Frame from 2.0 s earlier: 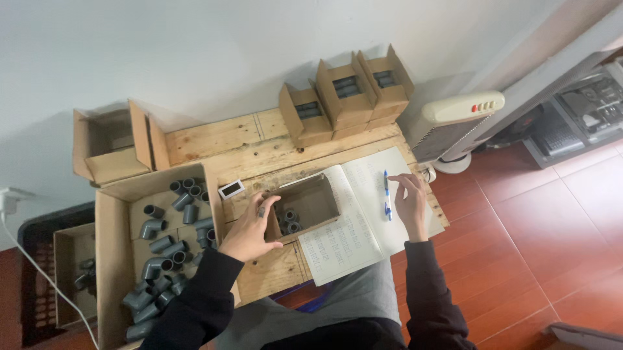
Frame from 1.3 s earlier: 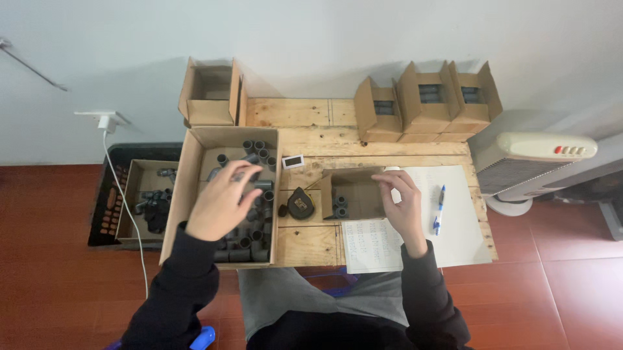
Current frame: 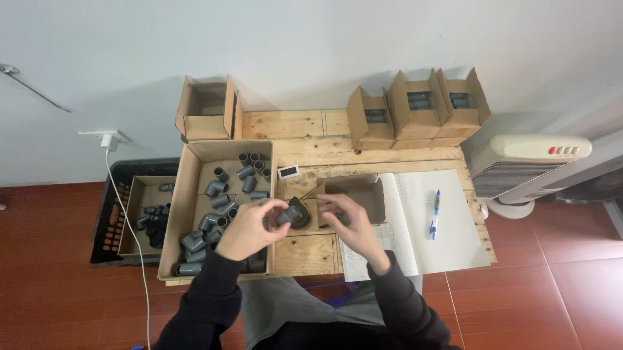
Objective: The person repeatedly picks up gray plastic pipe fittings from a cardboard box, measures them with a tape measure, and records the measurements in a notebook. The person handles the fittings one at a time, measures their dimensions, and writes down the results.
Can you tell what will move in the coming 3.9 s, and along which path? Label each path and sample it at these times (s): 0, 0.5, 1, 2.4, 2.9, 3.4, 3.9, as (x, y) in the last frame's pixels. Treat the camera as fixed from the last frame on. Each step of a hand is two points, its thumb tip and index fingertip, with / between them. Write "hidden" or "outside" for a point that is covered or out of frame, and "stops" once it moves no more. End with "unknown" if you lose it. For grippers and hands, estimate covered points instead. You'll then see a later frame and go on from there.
black and yellow tape measure: (301, 215) (304, 205) (307, 197) (325, 200) stops
gray plastic pipe fitting: (287, 216) (355, 172) (352, 165) stops
left hand: (287, 226)/(287, 209) (304, 221)/(301, 202) (312, 211)/(299, 195) (332, 210)/(333, 185) stops
right hand: (323, 214)/(317, 199) (349, 175)/(352, 160) stops

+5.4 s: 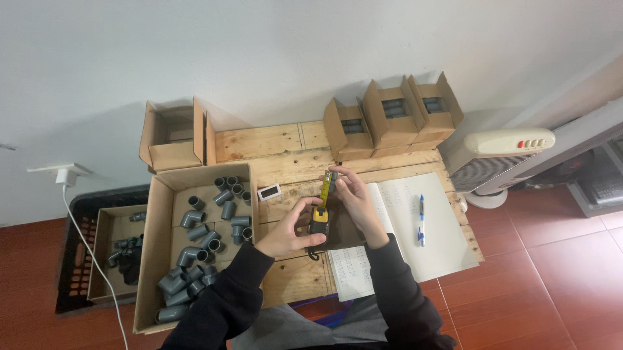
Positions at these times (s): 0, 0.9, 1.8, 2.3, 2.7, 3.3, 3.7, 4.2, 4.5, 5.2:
right hand: (336, 178)/(328, 167) (343, 178)/(338, 178) (349, 176)/(340, 179) (349, 180)/(346, 180) (336, 186)/(338, 176) (331, 189)/(338, 174) stops

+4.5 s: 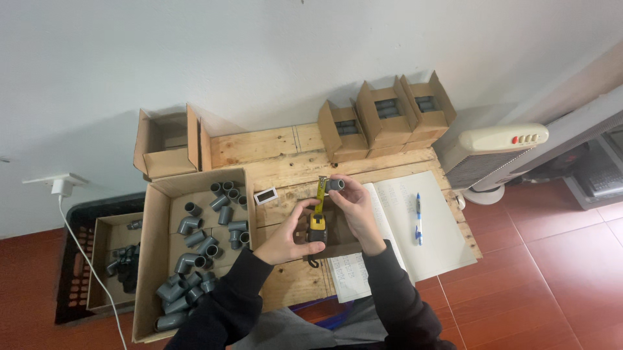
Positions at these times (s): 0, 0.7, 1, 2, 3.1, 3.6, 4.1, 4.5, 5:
black and yellow tape measure: (316, 229) (317, 230) (316, 229) (316, 231) (284, 234) hidden hidden hidden hidden
gray plastic pipe fitting: (335, 185) (337, 186) (337, 187) (336, 187) (337, 199) (318, 215) stops
left hand: (325, 245)/(318, 199) (324, 248)/(320, 200) (324, 247)/(320, 200) (324, 247)/(320, 200) (285, 250)/(278, 234) (302, 261)/(303, 190) (301, 263)/(308, 199) (302, 262)/(309, 198) (305, 259)/(307, 196)
right hand: (327, 192)/(332, 175) (330, 194)/(335, 176) (329, 195)/(334, 178) (328, 196)/(333, 178) (343, 197)/(341, 187) (326, 217)/(318, 210) (325, 218)/(318, 216) (321, 219)/(318, 215) (348, 207)/(339, 201)

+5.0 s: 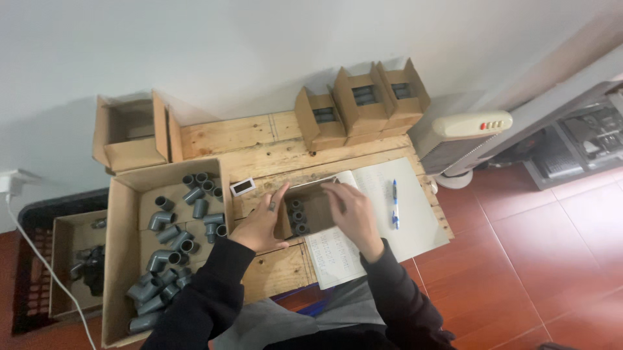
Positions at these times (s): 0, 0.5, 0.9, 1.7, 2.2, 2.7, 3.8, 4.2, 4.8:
blue and white pen: (395, 204) (396, 200) (402, 188) (383, 196) (393, 203) (389, 206) (398, 208) stops
gray plastic pipe fitting: (210, 232) (210, 232) (210, 232) (210, 232) (210, 232) (210, 232) (210, 232) (210, 233) (259, 231)
left hand: (287, 248)/(286, 185) (289, 243)/(287, 183) (288, 243)/(287, 183) (288, 243)/(288, 186) (289, 244)/(289, 185) (289, 256)/(287, 187) (207, 254)/(205, 234) (214, 248)/(206, 229) (280, 238)/(277, 215)
right hand: (328, 194)/(319, 189) (396, 191)/(390, 185) (388, 187)/(387, 181) (370, 193)/(369, 191) (385, 193)/(381, 185) (404, 207)/(387, 193) (338, 201)/(322, 198) (337, 206)/(322, 203) (280, 236)/(262, 227)

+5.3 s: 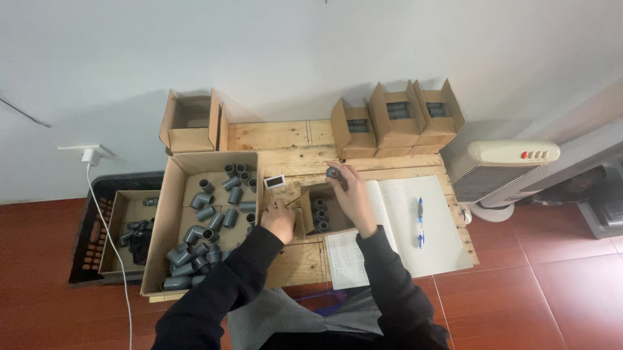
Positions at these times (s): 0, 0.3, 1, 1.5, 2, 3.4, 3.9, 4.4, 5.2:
black and yellow tape measure: (291, 219) (294, 219) (312, 204) (312, 209) stops
left hand: (289, 231)/(287, 215) (290, 230)/(288, 215) (316, 219)/(316, 191) (317, 222)/(316, 195) stops
right hand: (325, 179)/(326, 164) (324, 179)/(326, 164) (328, 181)/(335, 167) (331, 182)/(336, 166) (332, 181)/(338, 167) (332, 181)/(337, 165) (339, 174)/(337, 165) stops

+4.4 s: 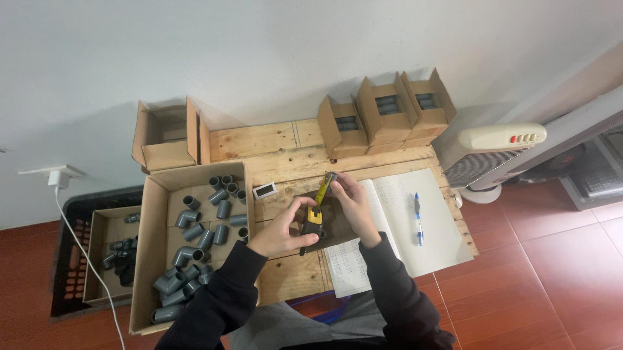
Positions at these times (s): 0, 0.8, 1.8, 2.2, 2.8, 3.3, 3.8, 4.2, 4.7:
right hand: (333, 181)/(329, 171) (332, 181)/(328, 171) (347, 173)/(334, 176) (344, 175)/(332, 178) (345, 177)/(334, 179) (345, 177)/(335, 180) (343, 178)/(333, 178) (337, 183)/(335, 171) (333, 185)/(335, 170)

